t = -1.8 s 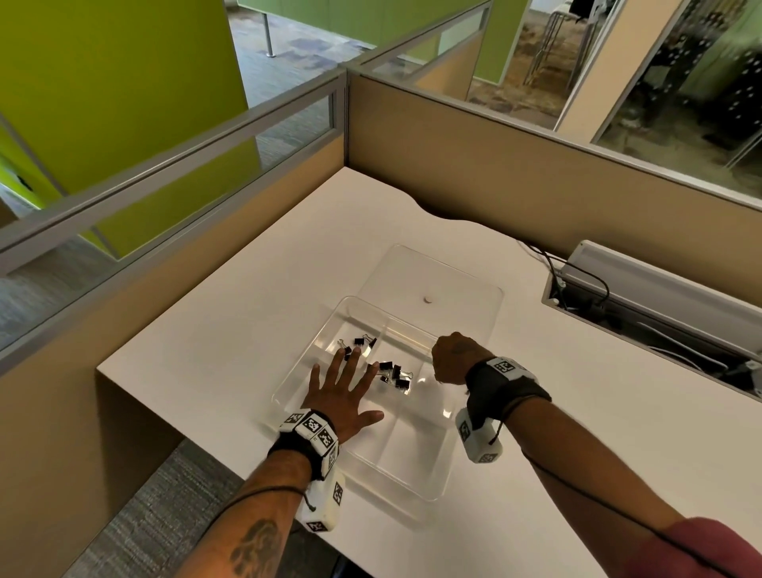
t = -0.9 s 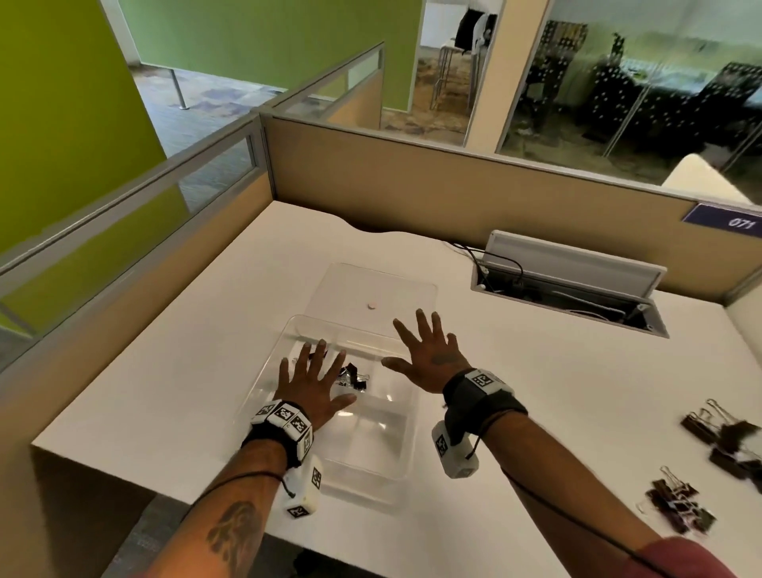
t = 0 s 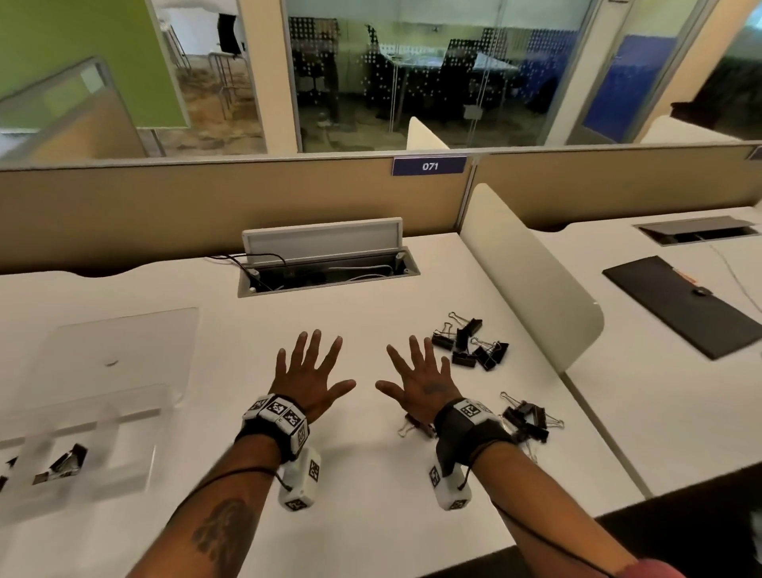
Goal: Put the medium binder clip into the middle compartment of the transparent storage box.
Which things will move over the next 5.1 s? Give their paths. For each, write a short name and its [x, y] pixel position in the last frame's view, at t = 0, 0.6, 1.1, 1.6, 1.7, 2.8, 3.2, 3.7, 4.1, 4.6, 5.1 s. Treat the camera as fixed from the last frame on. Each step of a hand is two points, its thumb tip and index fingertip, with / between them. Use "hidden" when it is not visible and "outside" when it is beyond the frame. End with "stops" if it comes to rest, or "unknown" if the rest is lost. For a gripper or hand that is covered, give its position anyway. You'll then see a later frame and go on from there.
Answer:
large black binder clip: [461, 340] [461, 340] [461, 340] [464, 343] [464, 346] [191, 379] outside outside outside stops
large black binder clip: [483, 358] [483, 358] [483, 358] [496, 365] [496, 364] [240, 395] [41, 482] outside outside outside outside
left hand: [353, 379]/[338, 337] [444, 358]/[424, 324] [459, 348]/[457, 318] [461, 352]/[469, 336] [460, 351]/[468, 337] [201, 372]/[195, 366] outside outside outside outside [80, 457]/[50, 411]
right hand: [379, 383]/[391, 347] [479, 357]/[482, 335] [494, 351]/[496, 354] [506, 349]/[501, 353] [506, 346]/[502, 350] [245, 371]/[242, 368] [16, 466]/[13, 466] outside outside outside/[6, 444] [122, 461]/[150, 399]

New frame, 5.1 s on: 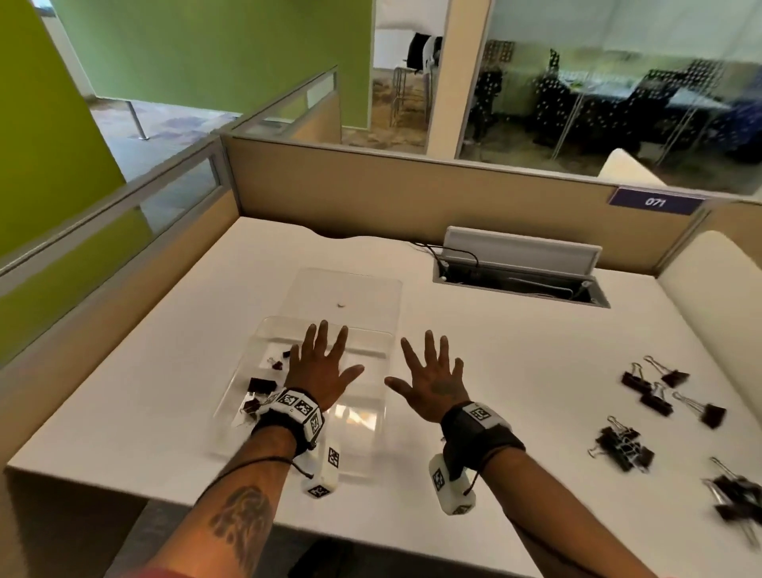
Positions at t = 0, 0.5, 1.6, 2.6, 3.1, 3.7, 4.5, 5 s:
large black binder clip: [636, 383] [636, 383] [643, 386] [608, 349] [454, 327] [238, 369] [250, 409] hidden
large black binder clip: [712, 415] [712, 415] [703, 415] [662, 360] [492, 343] [301, 368] [252, 383] hidden
left hand: [364, 365]/[347, 325] [514, 358]/[499, 319] [638, 393]/[656, 375] [620, 360]/[611, 350] [457, 328]/[460, 312] [244, 374]/[246, 365] [214, 390]/[212, 382] [274, 369]/[252, 335]
right hand: [394, 379]/[410, 340] [547, 379]/[561, 350] [706, 416]/[710, 406] [647, 362]/[652, 364] [491, 340]/[490, 333] [303, 360]/[304, 358] [258, 378]/[268, 378] [302, 368]/[317, 335]

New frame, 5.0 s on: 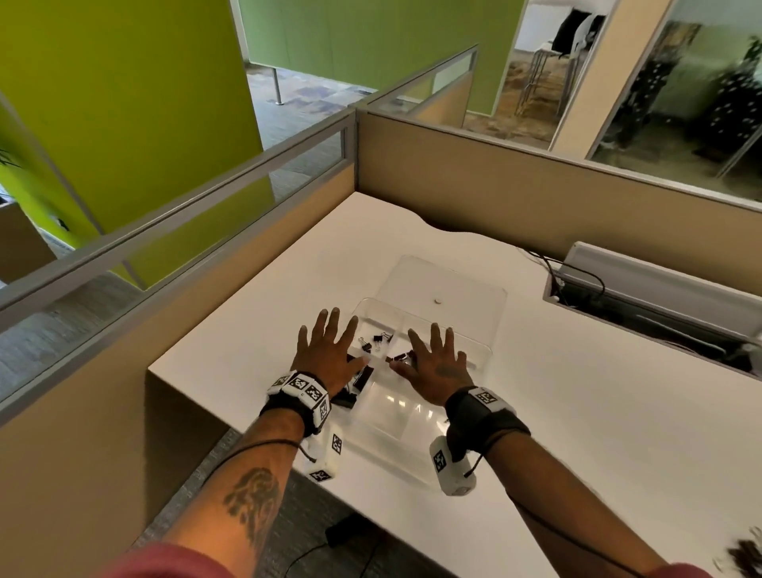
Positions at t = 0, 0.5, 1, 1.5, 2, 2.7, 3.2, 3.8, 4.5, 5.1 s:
large black binder clip: outside outside outside outside outside outside outside [688, 394] [360, 356] [353, 360]
large black binder clip: outside outside outside outside outside outside outside [738, 415] [422, 349] [375, 369]
left hand: [369, 355]/[355, 315] [516, 361]/[510, 314] [730, 431]/[719, 381] outside outside outside outside [690, 395]/[672, 395] [358, 346]/[356, 346] [309, 365]/[307, 358]
right hand: [397, 362]/[415, 331] [547, 391]/[572, 366] outside outside outside outside outside [743, 405]/[736, 408] [427, 340]/[426, 345] [381, 357]/[380, 366]

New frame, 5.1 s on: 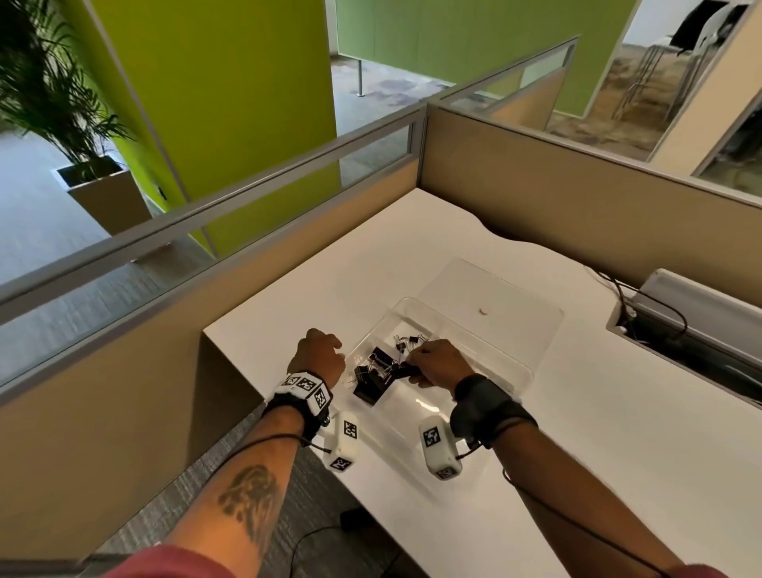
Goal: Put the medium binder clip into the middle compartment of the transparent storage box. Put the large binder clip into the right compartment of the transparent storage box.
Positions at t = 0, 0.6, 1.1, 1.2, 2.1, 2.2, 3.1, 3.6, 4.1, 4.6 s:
bunch of medium black binder clips: outside outside outside outside outside outside outside outside outside [680, 537]
left hand: [339, 354]/[339, 347] [401, 347]/[377, 310] [571, 413]/[558, 358] [614, 449]/[602, 388] outside outside outside outside outside [719, 567]/[702, 549]
right hand: [409, 359]/[407, 369] [434, 351]/[456, 332] [598, 452]/[628, 437] [641, 497]/[674, 485] outside outside outside outside outside outside

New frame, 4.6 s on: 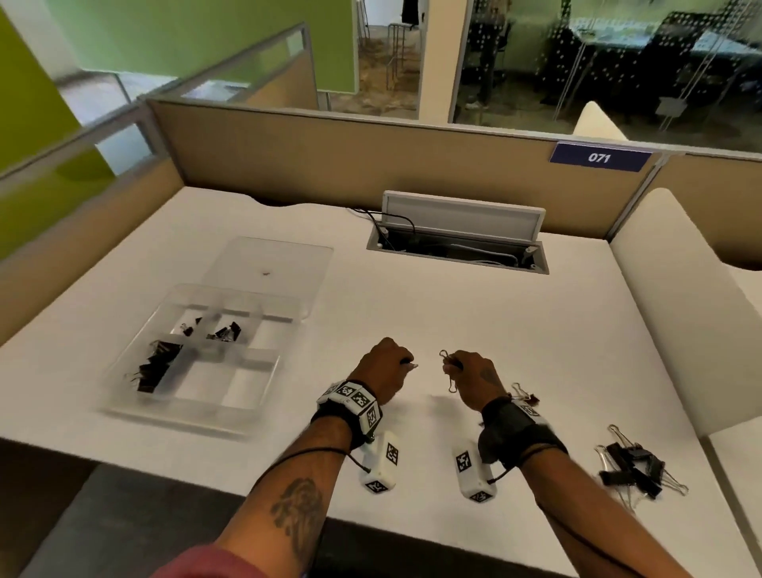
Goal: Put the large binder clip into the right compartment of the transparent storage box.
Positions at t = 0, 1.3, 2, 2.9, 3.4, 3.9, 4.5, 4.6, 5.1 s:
bunch of medium black binder clips: [406, 361] [195, 386] stops
medium black binder clip: [451, 364] [201, 348] hidden [219, 361] stops
medium black binder clip: [507, 401] [507, 401] [507, 401] [507, 401] [507, 401] [509, 402] [487, 380] [459, 364] [287, 333]
medium black binder clip: [530, 399] [530, 399] [530, 399] [530, 399] [530, 399] [539, 400] [525, 371] [493, 360] [324, 328]
left hand: [412, 364]/[411, 360] [152, 358]/[145, 331] [209, 350]/[193, 308] [459, 379]/[451, 334] [520, 405]/[505, 360] [521, 414]/[510, 382] [486, 385]/[478, 376] [464, 373]/[454, 370] [276, 338]/[278, 334]
right hand: [446, 367]/[447, 371] [174, 355]/[183, 347] [215, 352]/[242, 317] [475, 393]/[491, 369] [527, 415]/[536, 394] [540, 404]/[547, 398] [515, 365]/[520, 373] [487, 354]/[494, 369] [308, 331]/[315, 332]

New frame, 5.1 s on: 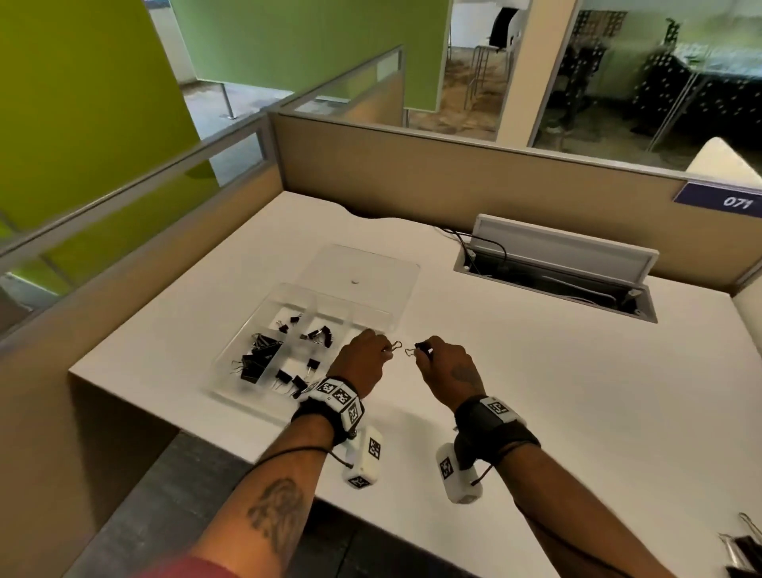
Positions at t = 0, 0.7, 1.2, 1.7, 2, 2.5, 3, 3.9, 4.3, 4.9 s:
medium black binder clip: [389, 348] [291, 381] [291, 381] hidden hidden hidden hidden hidden hidden hidden
medium black binder clip: [423, 348] [312, 341] [308, 348] [305, 356] stops
large black binder clip: hidden hidden hidden hidden hidden hidden hidden [749, 572] outside [567, 433]
large black binder clip: hidden hidden hidden hidden hidden hidden outside outside outside [615, 436]
left hand: [381, 352]/[381, 348] [272, 365]/[272, 342] [280, 357]/[264, 324] [338, 361]/[326, 318] [411, 377]/[402, 330] [577, 441]/[565, 384] [746, 564]/[717, 485] outside [718, 559]/[737, 547] [573, 445]/[576, 418]
right hand: [414, 350]/[417, 351] [302, 345]/[302, 340] [293, 353]/[306, 325] [349, 362]/[369, 330] [430, 387]/[451, 357] [619, 466]/[630, 429] outside outside outside [618, 454]/[605, 421]

